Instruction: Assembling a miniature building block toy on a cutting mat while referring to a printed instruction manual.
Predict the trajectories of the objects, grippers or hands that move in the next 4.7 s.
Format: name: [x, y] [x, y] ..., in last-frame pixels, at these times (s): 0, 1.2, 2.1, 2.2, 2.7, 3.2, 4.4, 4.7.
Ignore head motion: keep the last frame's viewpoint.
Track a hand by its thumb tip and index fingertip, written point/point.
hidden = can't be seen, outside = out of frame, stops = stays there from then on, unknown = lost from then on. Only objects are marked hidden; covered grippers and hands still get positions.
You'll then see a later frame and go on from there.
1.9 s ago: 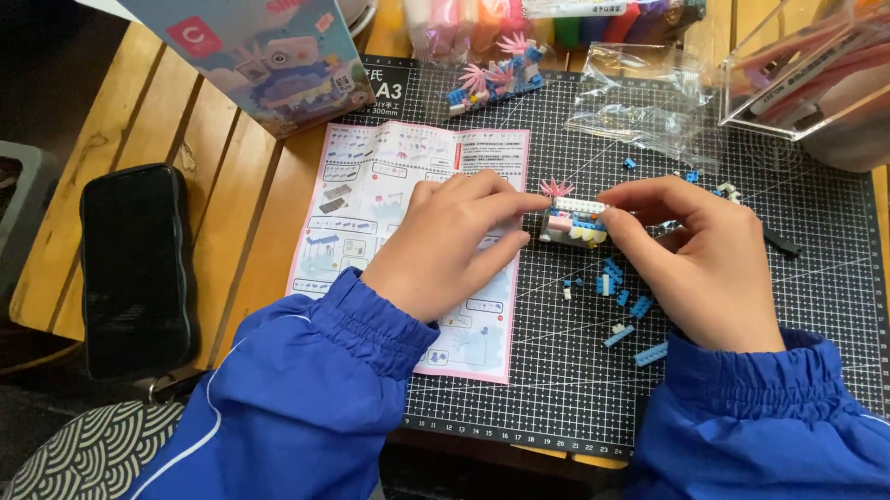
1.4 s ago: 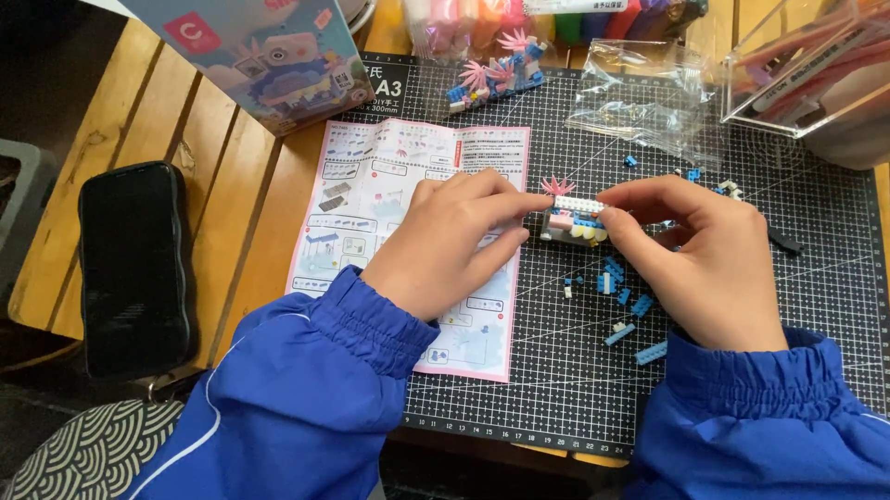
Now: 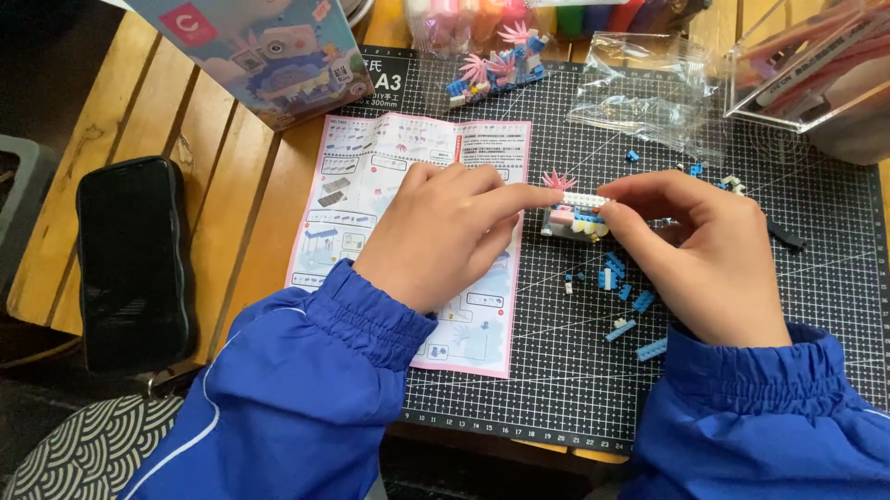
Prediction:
partly built block model with pink flower: [574, 222] [574, 222] [574, 222] [574, 222] [574, 222] [574, 222] [573, 189] [574, 186]
left hand: [510, 216]/[554, 195] [512, 217]/[559, 188] [536, 228]/[597, 192] [538, 228]/[600, 194] [537, 228]/[597, 193] [535, 230]/[598, 192] [566, 214]/[588, 189] [587, 206]/[581, 200]
right hand: [608, 206]/[599, 199] [624, 203]/[607, 201] [635, 197]/[610, 195] [634, 199]/[611, 196] [618, 204]/[608, 197] [619, 212]/[604, 203] [594, 224]/[594, 216] [590, 224]/[588, 216]

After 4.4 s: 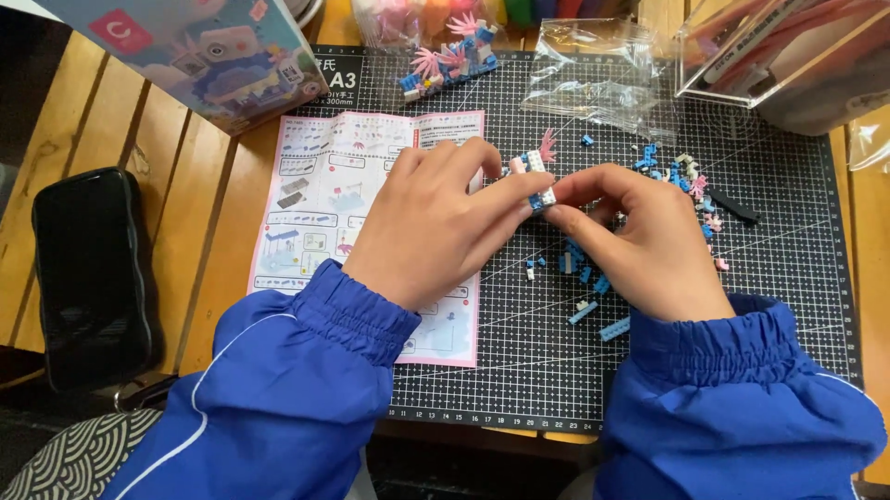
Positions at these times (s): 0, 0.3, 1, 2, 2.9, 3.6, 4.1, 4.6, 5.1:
partly built block model with pink flower: [530, 178] [530, 175] [526, 178] [520, 188] [543, 203] [543, 203] [543, 203] [550, 209] [548, 210]
tiny white brick: [530, 274] [530, 274] [530, 274] [530, 274] [530, 274] [530, 274] [524, 280] [550, 229] [534, 223]
left hand: [522, 203]/[541, 177] [541, 193]/[535, 188] [538, 191]/[533, 188] [520, 218]/[510, 168] [502, 218]/[488, 210] [498, 224]/[534, 195] [475, 223]/[534, 199] [492, 223]/[541, 203] [505, 230]/[539, 209]
right hand: [554, 212]/[554, 203] [551, 212]/[549, 204] [557, 197]/[545, 197] [545, 207]/[534, 165] [609, 185]/[600, 172] [592, 291]/[577, 285] [542, 291]/[535, 287] [564, 228]/[566, 230] [559, 218]/[555, 224]

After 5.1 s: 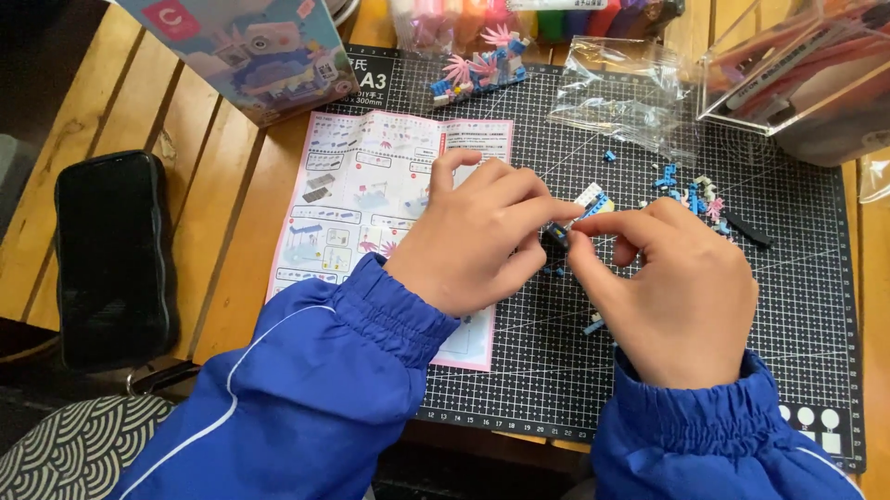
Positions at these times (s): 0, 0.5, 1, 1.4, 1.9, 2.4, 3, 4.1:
left hand: [535, 234]/[570, 215] [533, 233]/[574, 217] [533, 233]/[571, 211] [441, 207]/[467, 131] [350, 215]/[331, 136] [360, 224]/[336, 142] [362, 224]/[335, 147] [361, 210]/[345, 132]
right hand: [589, 226]/[585, 231] [584, 224]/[585, 229] [625, 236]/[620, 227] [583, 247]/[589, 176] [563, 244]/[582, 185] [564, 229]/[588, 187] [577, 212]/[596, 177] [634, 287]/[628, 278]

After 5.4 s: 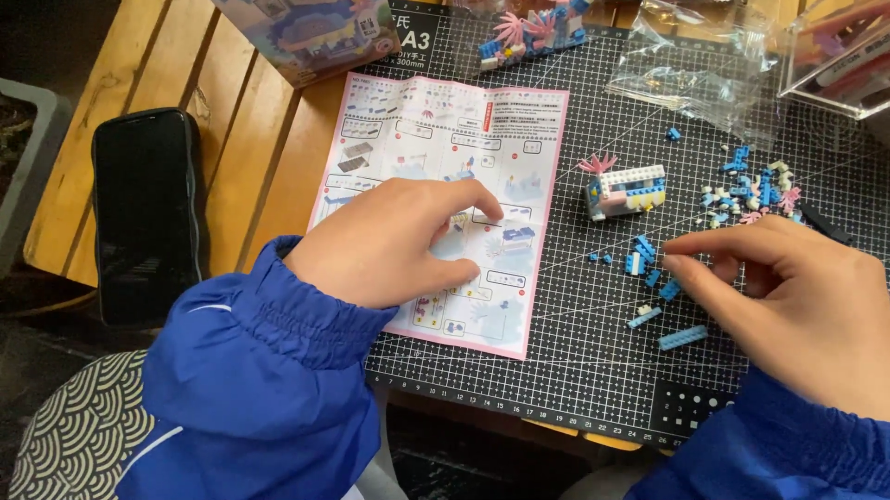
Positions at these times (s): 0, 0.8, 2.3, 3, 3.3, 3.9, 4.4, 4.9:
long light blue studded plate: [683, 337] [683, 337] [639, 192] [629, 189] stops
left hand: [465, 270]/[493, 221] [470, 276]/[518, 225] [473, 275]/[521, 223] [478, 268]/[529, 216] [471, 265]/[522, 214] [468, 265]/[514, 218] stops
right hand: [674, 258]/[673, 249] [687, 303]/[680, 292] [670, 198]/[664, 180] [658, 195]/[651, 179] stops

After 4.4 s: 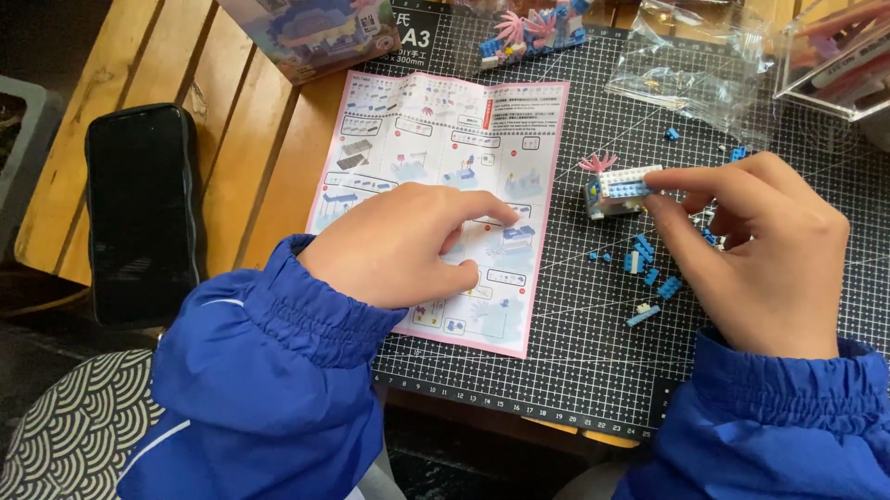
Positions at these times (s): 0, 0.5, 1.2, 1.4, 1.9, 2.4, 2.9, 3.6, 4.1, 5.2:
partly built block model with pink flower: [620, 194] [620, 194] [620, 194] [620, 194] [620, 194] [620, 194] [620, 194] [620, 194] [614, 192] [605, 214]
long white studded plate: [629, 175] [629, 175] [629, 175] [629, 175] [629, 175] [629, 175] [629, 175] [629, 175] [622, 175] [608, 200]
long light blue studded plate: [627, 190] [626, 189] [680, 174] [648, 190] [645, 192] [647, 191] [639, 191] [634, 192] [633, 191] [649, 225]
left hand: [467, 264]/[512, 219] [466, 265]/[511, 217] [478, 261]/[518, 213] [514, 227]/[545, 192] [577, 234]/[636, 189] [580, 237]/[627, 190] [522, 206]/[560, 134] [519, 175]/[557, 116] [556, 187]/[617, 119] [560, 221]/[618, 153]
right hand: [653, 194]/[653, 174] [653, 194]/[651, 175] [701, 182]/[702, 163] [671, 195]/[668, 176] [664, 197]/[659, 179] [675, 194]/[671, 186] [671, 189]/[670, 181] [665, 190]/[665, 186] [665, 188]/[662, 186] [683, 218]/[683, 223]

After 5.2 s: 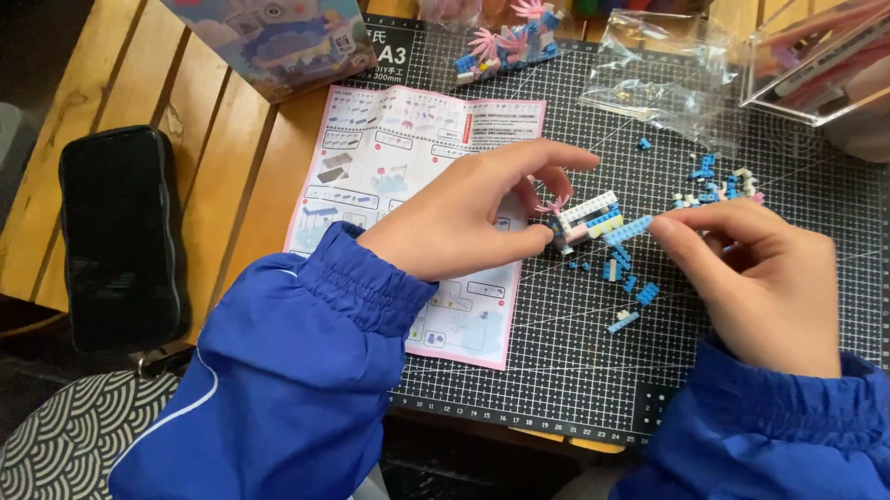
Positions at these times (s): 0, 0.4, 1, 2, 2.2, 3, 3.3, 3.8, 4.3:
long light blue studded plate: [629, 231] [651, 237] [728, 314] [601, 216] [604, 215] [602, 221] [603, 216] [593, 217] [591, 218]
left hand: [541, 230]/[595, 162] [527, 221]/[580, 158] [555, 218]/[589, 161] [595, 228]/[609, 193] [589, 224]/[609, 194] [588, 224]/[608, 196] [586, 223]/[610, 195] [574, 247]/[607, 190] [570, 242]/[602, 194]
right hand: [661, 223]/[661, 228] [681, 227]/[684, 230] [756, 306]/[755, 304] [630, 214]/[633, 218] [642, 211]/[640, 215] [622, 232]/[627, 210] [623, 231]/[632, 207] [616, 233]/[620, 206] [618, 229]/[623, 210]

